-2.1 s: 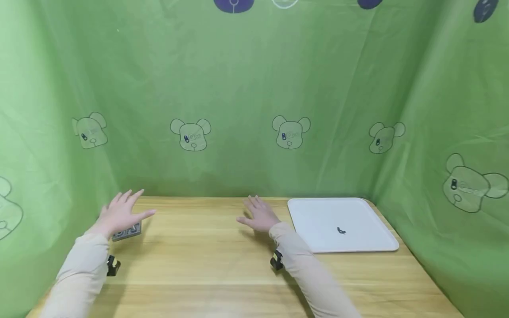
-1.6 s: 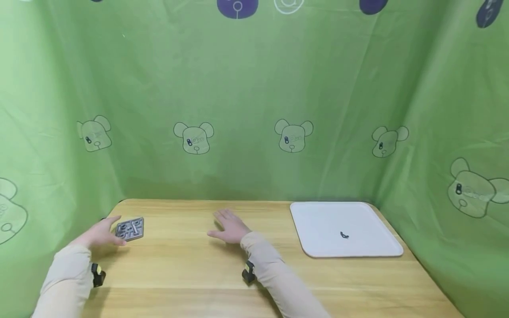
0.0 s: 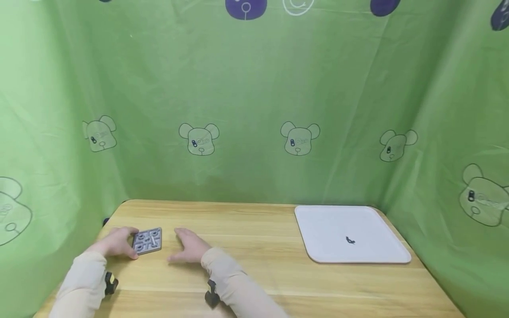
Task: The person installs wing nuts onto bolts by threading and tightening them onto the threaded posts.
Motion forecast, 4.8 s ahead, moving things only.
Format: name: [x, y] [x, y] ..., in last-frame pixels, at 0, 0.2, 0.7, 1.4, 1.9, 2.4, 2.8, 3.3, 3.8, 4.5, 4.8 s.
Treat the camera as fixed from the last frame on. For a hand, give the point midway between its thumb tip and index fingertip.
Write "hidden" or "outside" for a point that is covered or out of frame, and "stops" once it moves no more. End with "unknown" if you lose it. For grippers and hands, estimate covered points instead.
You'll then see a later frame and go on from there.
gray square bolt base plate: [147, 241] [152, 245] [163, 253] [185, 252] [213, 250] [238, 252] [253, 254] [261, 256] stops
left hand: [152, 241] [157, 245] [168, 253] [190, 252] [218, 250] [242, 250] [257, 253] [264, 254] stops
right hand: [185, 242] [184, 244] [186, 248] [208, 247] [235, 246] [259, 249] [274, 251] [282, 253] [290, 247] [357, 216] [373, 225]

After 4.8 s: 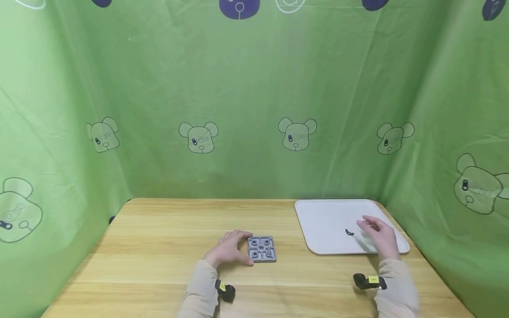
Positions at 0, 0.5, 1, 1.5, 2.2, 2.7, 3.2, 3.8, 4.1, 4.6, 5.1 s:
small black wing nut: [349, 232] [349, 232] [350, 233] [349, 233] [341, 217] [318, 211] [284, 224] [269, 243] stops
right hand: [371, 217] [367, 232] [364, 234] [364, 233] [356, 216] [333, 210] [300, 223] [283, 239] stops

